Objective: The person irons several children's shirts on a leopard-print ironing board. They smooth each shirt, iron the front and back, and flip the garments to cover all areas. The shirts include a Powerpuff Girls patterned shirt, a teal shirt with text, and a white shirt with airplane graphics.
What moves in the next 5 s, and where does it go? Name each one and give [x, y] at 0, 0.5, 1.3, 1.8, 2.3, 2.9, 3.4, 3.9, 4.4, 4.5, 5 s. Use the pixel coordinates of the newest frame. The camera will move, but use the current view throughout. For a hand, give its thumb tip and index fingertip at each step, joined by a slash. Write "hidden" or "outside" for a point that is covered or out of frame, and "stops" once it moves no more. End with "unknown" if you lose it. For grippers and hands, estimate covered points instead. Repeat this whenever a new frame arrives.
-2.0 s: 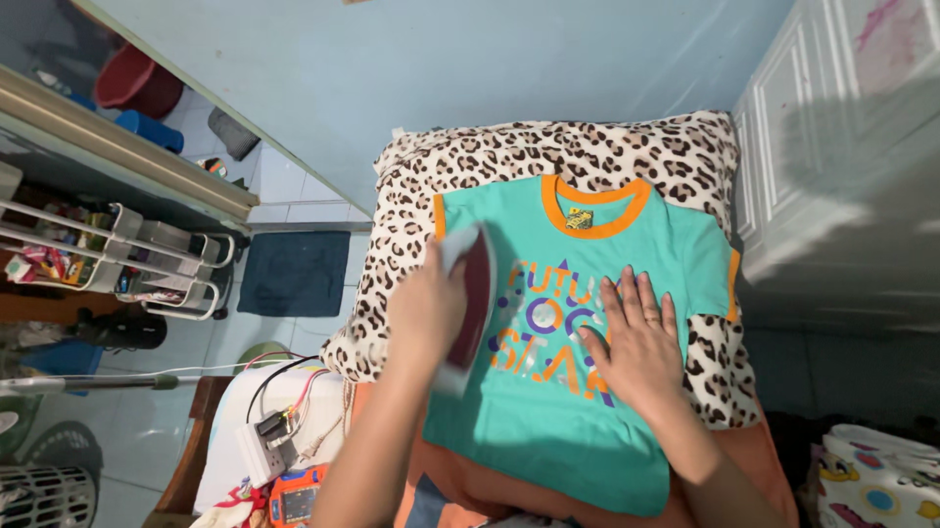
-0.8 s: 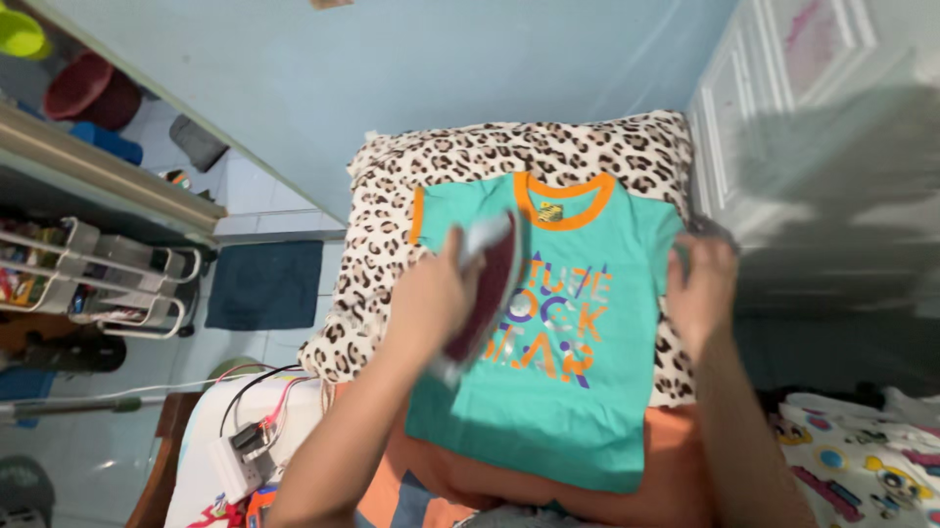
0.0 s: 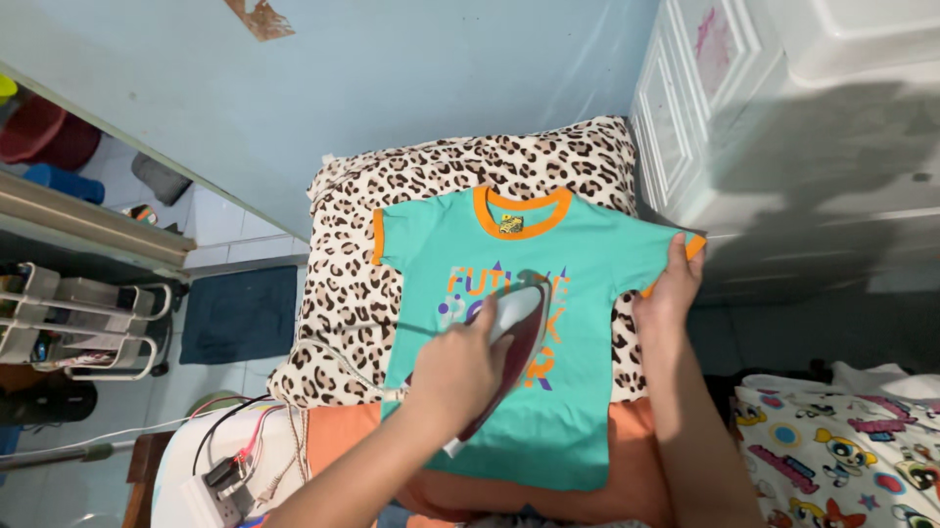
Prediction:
maroon and white clothes iron: [507, 352] [567, 284] [595, 293] [589, 255] [515, 391] [317, 220] [301, 238] [269, 242] stops
teal T-shirt with orange trim: [511, 334] [514, 336] [512, 326] [515, 333] [512, 333] [506, 333] [506, 333] [506, 333] [510, 327] [504, 305] [473, 250]
left hand: [508, 335]/[490, 294] [575, 248]/[555, 215] [603, 266]/[588, 232] [602, 233]/[591, 198] [534, 381]/[546, 328] [324, 251]/[302, 246] [329, 272]/[311, 275] [296, 285]/[259, 283] [404, 207]/[407, 198] [387, 181]/[384, 168] [438, 254]/[418, 223]
right hand: [680, 237]/[682, 225] [684, 227]/[672, 212] [690, 238]/[675, 245] [690, 238]/[674, 247] [696, 239]/[680, 245] [518, 300]/[531, 254] [509, 312]/[519, 265] [586, 223]/[592, 188] [578, 197]/[588, 190] [578, 174]/[589, 162] [548, 231]/[571, 192]

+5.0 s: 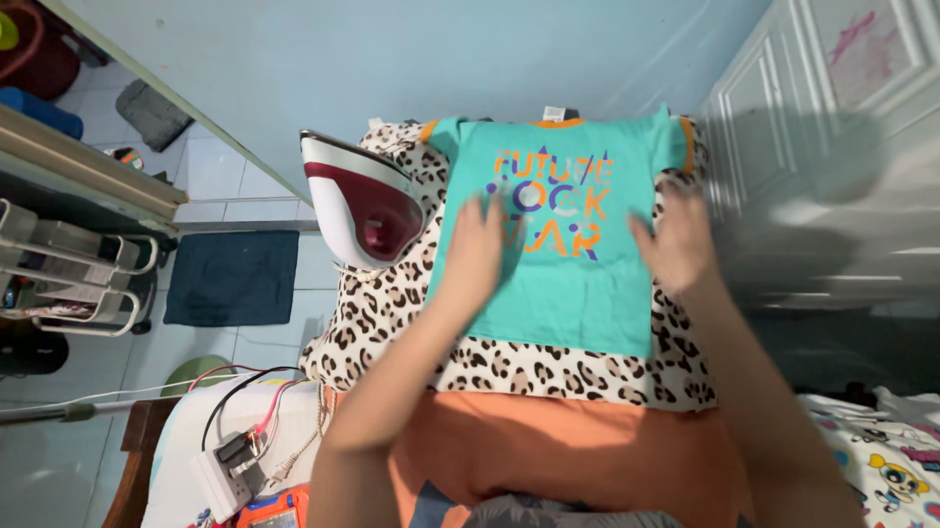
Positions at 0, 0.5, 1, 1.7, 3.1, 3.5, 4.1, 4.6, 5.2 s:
maroon and white clothes iron: [363, 202] [363, 202] [360, 205] [469, 309] [434, 274] [413, 295] [586, 283] [549, 304] [524, 318]
left hand: [511, 232]/[494, 196] [419, 294]/[405, 281] [380, 240]/[351, 235] [461, 276]/[444, 240] [428, 230]/[405, 196] [407, 257]/[359, 252] [604, 257]/[571, 220] [550, 279]/[516, 244] [516, 300]/[479, 266]
right hand: [629, 221]/[662, 183] [645, 320]/[668, 323] [599, 324]/[624, 292] [520, 324]/[540, 273] [523, 324]/[546, 269] [572, 310]/[617, 264] [649, 321]/[663, 339] [648, 342]/[671, 361] [657, 353]/[671, 364]

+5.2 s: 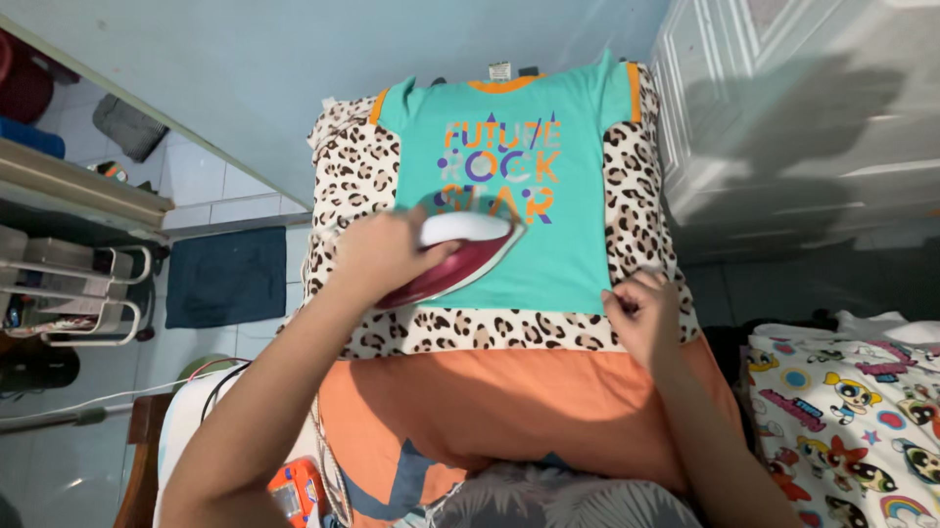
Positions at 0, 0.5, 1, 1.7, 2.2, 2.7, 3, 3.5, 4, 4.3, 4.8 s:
maroon and white clothes iron: [448, 257] [537, 255] [535, 271] [448, 283] [397, 213] [351, 301] [288, 138] [315, 167] stops
left hand: [460, 253]/[424, 226] [561, 250]/[527, 220] [560, 268]/[535, 228] [473, 280]/[448, 240] [414, 198]/[377, 192] [359, 279]/[331, 266] [308, 182]/[291, 190] [354, 217]/[324, 213] [410, 257]/[397, 238] [404, 248]/[400, 245] [342, 298]/[318, 277]
right hand: [606, 294]/[620, 302] [611, 299]/[617, 302] [609, 300]/[617, 306] [611, 298]/[616, 304] [613, 303]/[619, 307] [614, 302]/[618, 304] [614, 299]/[617, 302] [613, 297]/[615, 300] [610, 297]/[614, 301] [612, 297]/[615, 300] [590, 311]/[598, 282]

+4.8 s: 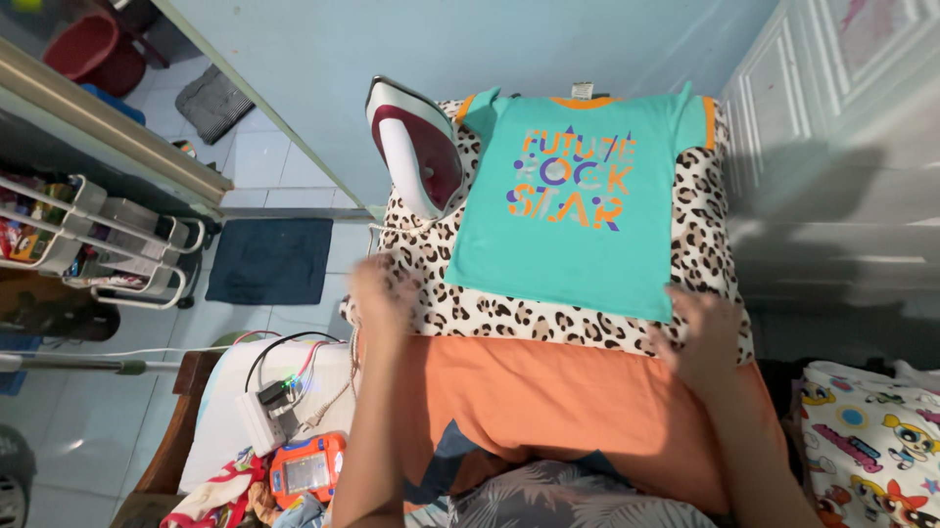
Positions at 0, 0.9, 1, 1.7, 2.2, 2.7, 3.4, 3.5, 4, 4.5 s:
maroon and white clothes iron: [414, 148] [414, 148] [414, 148] [414, 148] [414, 148] [414, 148] [418, 168] [450, 242] [506, 236] [502, 292]
teal T-shirt with orange trim: [570, 202] [611, 454] outside [584, 313] [576, 319] [564, 312] stops
left hand: [411, 278]/[391, 254] outside/[397, 517] outside [469, 170]/[467, 175] [471, 275]/[453, 244] [453, 324]/[430, 311] [411, 166]/[375, 151] [446, 228]/[420, 186] [507, 190]/[496, 166] [498, 251]/[488, 225]
right hand: [656, 324]/[670, 296] [850, 453]/[845, 422] [891, 446]/[896, 427] [695, 161]/[702, 159] [663, 241]/[695, 221] [668, 312]/[685, 293] [556, 270]/[567, 228] [551, 269]/[560, 226] stops

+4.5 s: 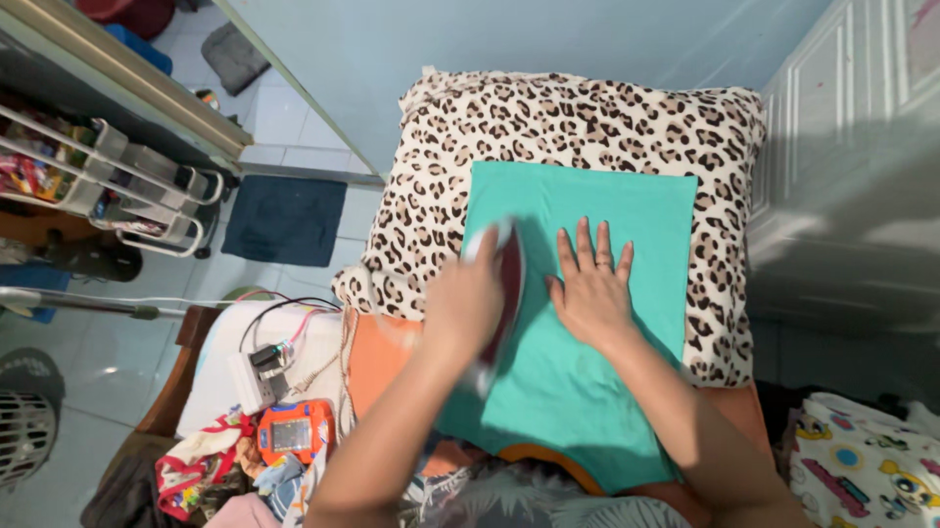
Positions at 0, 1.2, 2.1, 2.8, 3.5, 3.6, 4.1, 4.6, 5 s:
maroon and white clothes iron: [496, 301] [496, 327] [527, 274] [585, 304] [603, 316] [621, 277] [548, 337] [541, 205] [535, 258]
left hand: [495, 259]/[488, 229] [492, 300]/[495, 259] [524, 236]/[520, 206] [596, 274]/[594, 232] [611, 298]/[618, 247] [634, 236]/[643, 196] [556, 317]/[559, 273] [548, 148]/[543, 123] [548, 237]/[510, 211]
right hand: [549, 280]/[563, 232] [662, 199]/[690, 195] [692, 183]/[702, 194] [700, 181]/[706, 189] [697, 182]/[704, 189] [696, 182]/[704, 187] [690, 189]/[704, 176] [646, 223]/[653, 219] [806, 265]/[777, 296]

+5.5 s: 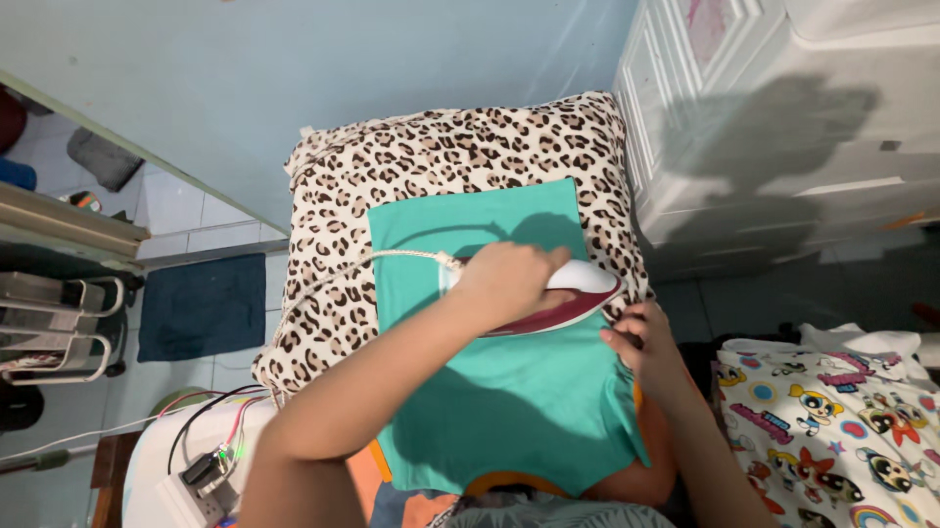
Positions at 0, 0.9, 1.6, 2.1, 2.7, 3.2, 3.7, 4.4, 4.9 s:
maroon and white clothes iron: [540, 298] [472, 262] [472, 202] [360, 290] [298, 222] [269, 202] [249, 197] stops
teal T-shirt with orange trim: [496, 340] [496, 340] [496, 340] [496, 340] [496, 340] [496, 340] [496, 340] [487, 263] [495, 233]
left hand: [570, 301]/[554, 267] [494, 264]/[483, 229] [492, 197]/[482, 156] [374, 277]/[339, 264] [310, 178]/[274, 183] [311, 231]/[284, 231] [303, 238]/[265, 241] [345, 194]/[355, 159] [372, 291]/[359, 281]
right hand: [601, 335]/[615, 340] [600, 341]/[621, 349] [602, 343]/[626, 352] [555, 286]/[568, 251] [505, 297]/[510, 249] [506, 295]/[515, 245] [521, 272]/[550, 224] [584, 115]/[587, 119] [576, 262]/[600, 219]

